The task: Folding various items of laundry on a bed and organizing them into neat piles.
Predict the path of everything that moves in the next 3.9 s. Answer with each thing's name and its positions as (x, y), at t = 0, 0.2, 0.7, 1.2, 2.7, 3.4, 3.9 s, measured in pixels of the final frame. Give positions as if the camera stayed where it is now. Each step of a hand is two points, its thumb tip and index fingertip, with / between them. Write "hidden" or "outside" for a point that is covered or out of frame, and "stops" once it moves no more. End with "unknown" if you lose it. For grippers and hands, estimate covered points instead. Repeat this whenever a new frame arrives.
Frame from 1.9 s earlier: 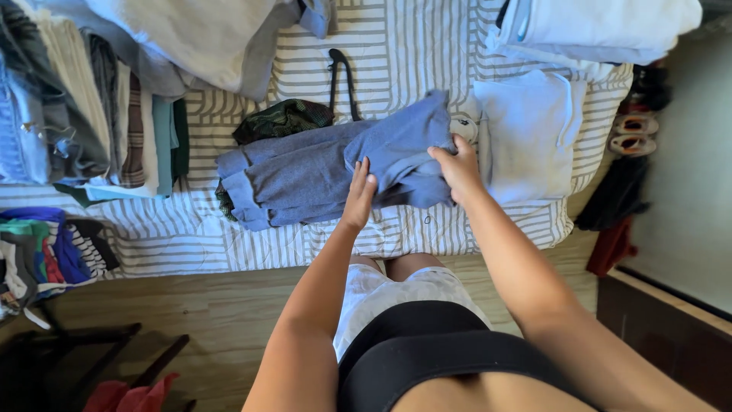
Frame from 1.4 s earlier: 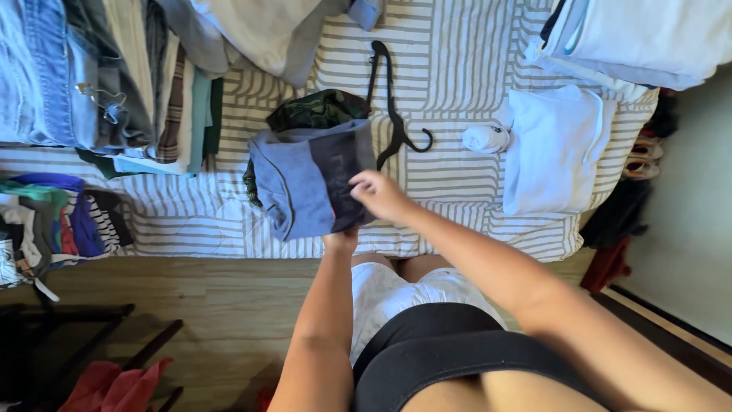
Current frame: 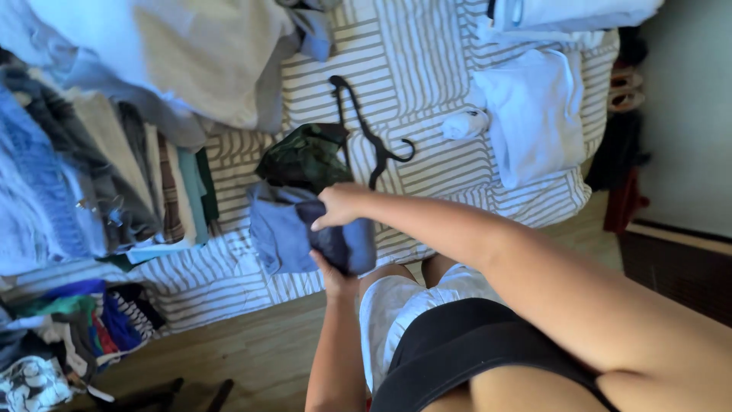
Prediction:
blue-gray Levi's hoodie: (309, 231) (332, 227) (648, 44) (667, 51) outside stops
light gray hoodie with darker cuffs: (183, 57) (183, 57) (183, 57) (183, 57) outside (366, 106) (363, 103)
left hand: (310, 252)/(330, 232) (309, 263)/(327, 244) (534, 142)/(491, 104) (551, 119)/(530, 135) outside (396, 189)/(386, 159) (341, 155)/(315, 121)
right hand: (315, 231)/(329, 207) (324, 226)/(328, 213) (590, 108)/(574, 101) (603, 95)/(606, 97) (516, 190)/(531, 168) (436, 152)/(439, 139) (385, 146)/(369, 107)

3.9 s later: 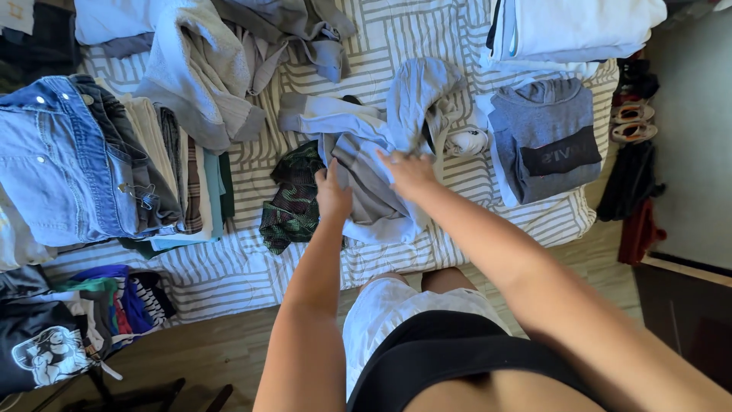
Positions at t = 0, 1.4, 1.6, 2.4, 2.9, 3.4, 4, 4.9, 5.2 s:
light gray hoodie with darker cuffs: (375, 154) (422, 135) (442, 155) (382, 208) (383, 169) (370, 85) (371, 167) (357, 162) (379, 157)
left hand: (353, 191)/(331, 159) (312, 217)/(298, 208) (252, 255)/(259, 249) (326, 256)/(320, 256) (193, 200)/(200, 202) (159, 213)/(164, 224) (260, 251)/(258, 264) (347, 242)/(330, 219) (342, 232)/(323, 215)
right hand: (394, 185)/(381, 150) (598, 117)/(593, 115) (676, 102)/(641, 105) (488, 199)/(487, 191) (618, 77)/(608, 80) (605, 88)/(631, 93) (502, 194)/(513, 201) (463, 128)/(468, 122) (568, 164)/(581, 154)

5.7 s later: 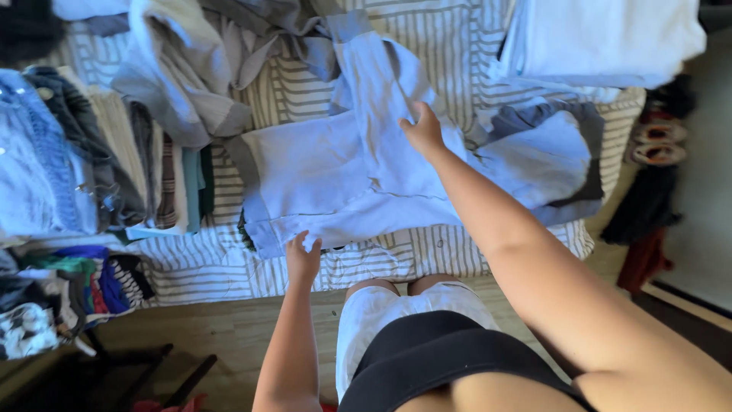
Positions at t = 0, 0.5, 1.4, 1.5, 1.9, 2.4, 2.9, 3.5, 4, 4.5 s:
light gray hoodie with darker cuffs: (372, 172) (363, 169) (360, 175) (358, 178) (362, 175) (362, 179) (375, 179) (386, 193) (373, 195) (372, 202)
left hand: (319, 239)/(306, 231) (311, 222)/(312, 220) (273, 212)/(271, 207) (265, 219)/(265, 214) (269, 245)/(267, 245) (262, 238)/(240, 238) (265, 154)/(246, 147) (258, 197)/(248, 194) (281, 216)/(259, 205) (262, 205)/(247, 206)
right hand: (401, 120)/(414, 102) (359, 193)/(333, 190) (422, 219)/(417, 204) (425, 222)/(421, 207) (427, 232)/(419, 215) (416, 204)/(416, 197) (415, 82)/(430, 52) (467, 122)/(455, 133) (420, 148)/(439, 135) (415, 200)/(406, 196)

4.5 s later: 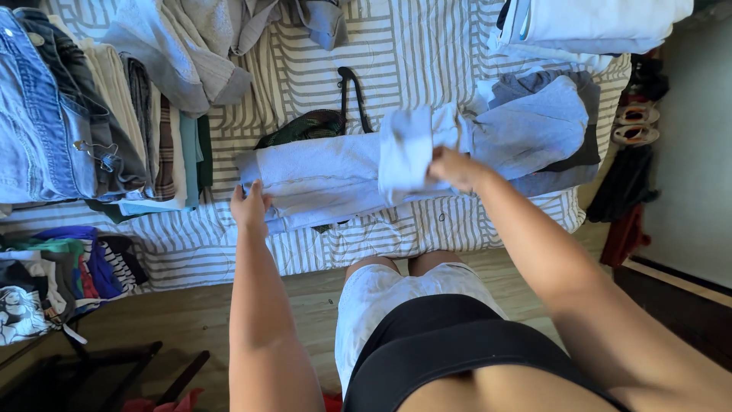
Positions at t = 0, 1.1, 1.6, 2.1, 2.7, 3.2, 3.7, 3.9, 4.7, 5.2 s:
light gray hoodie with darker cuffs: (372, 174) (369, 176) (372, 173) (367, 177) (377, 172) (388, 173) (388, 165) (391, 162) (398, 161) (368, 172)
left hand: (255, 181)/(239, 185) (241, 178)/(234, 189) (303, 208)/(288, 201) (435, 233)/(423, 219) (280, 205)/(280, 206) (277, 196)/(245, 192) (412, 167)/(420, 151) (411, 165)/(424, 151) (432, 192)/(428, 159) (353, 177)/(367, 178)
right hand: (417, 170)/(407, 166) (451, 142)/(453, 147) (431, 194)/(440, 187) (436, 187)/(437, 182) (431, 155)/(433, 144) (535, 145)/(570, 130) (552, 132)/(593, 116) (549, 134)/(577, 105) (524, 140)/(544, 106) (413, 193)/(405, 183)

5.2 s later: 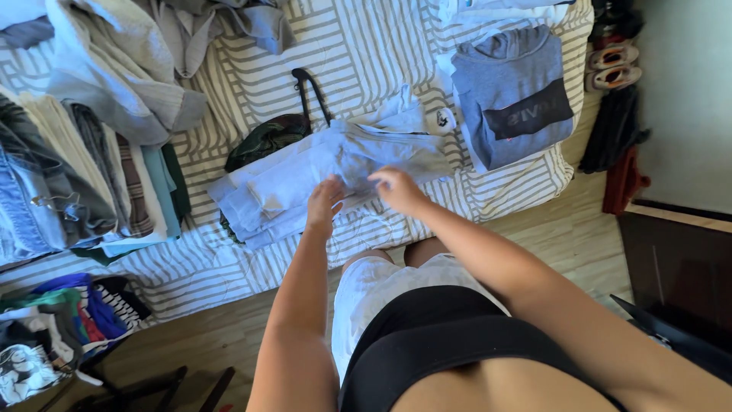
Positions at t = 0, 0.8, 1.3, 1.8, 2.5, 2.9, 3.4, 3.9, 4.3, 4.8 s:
light gray hoodie with darker cuffs: (332, 172) (325, 170) (325, 168) (334, 165) (319, 167) (269, 176) (275, 192) (265, 209) (272, 220) (454, 85)
left hand: (318, 179)/(335, 176) (363, 155)/(352, 133) (364, 156)/(349, 137) (355, 168)/(338, 139) (395, 196)/(358, 159) (359, 206)/(325, 180) (308, 213)/(307, 209) (285, 232)/(290, 221) (275, 257)/(265, 239) (459, 164)/(447, 136)
right hand: (380, 186)/(369, 177) (398, 118)/(382, 108) (415, 105)/(413, 90) (416, 121)/(423, 102) (410, 153)/(415, 149) (292, 220)/(287, 197) (297, 169)/(293, 134) (271, 194)/(293, 176) (312, 217)/(306, 180) (513, 133)/(520, 92)

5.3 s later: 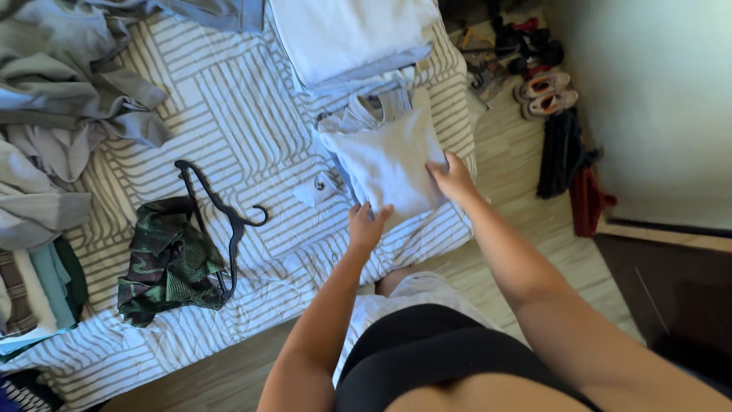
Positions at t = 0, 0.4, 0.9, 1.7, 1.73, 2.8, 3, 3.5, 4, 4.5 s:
light gray hoodie with darker cuffs: (387, 154) (395, 138) stops
light gray fleece garment: (34, 200) (34, 200) (34, 200) (34, 200) (34, 200) (114, 191) (249, 240) (198, 213) (245, 226) (234, 233)
left hand: (389, 207)/(373, 203) (404, 181)/(386, 167) (392, 199)/(380, 196) (322, 289)/(315, 286) (320, 288)/(313, 286) (200, 236)/(200, 229) (243, 322)/(243, 304) (89, 295)/(147, 273) (117, 311)/(121, 313) (180, 279)/(138, 268)
right hand: (427, 162)/(440, 151) (442, 131)/(449, 120) (409, 167)/(419, 133) (380, 207)/(380, 159) (379, 206)/(379, 157) (301, 240)/(306, 217) (273, 211)/(275, 188) (207, 212)/(205, 197) (301, 307)/(291, 287) (208, 200)/(192, 193)

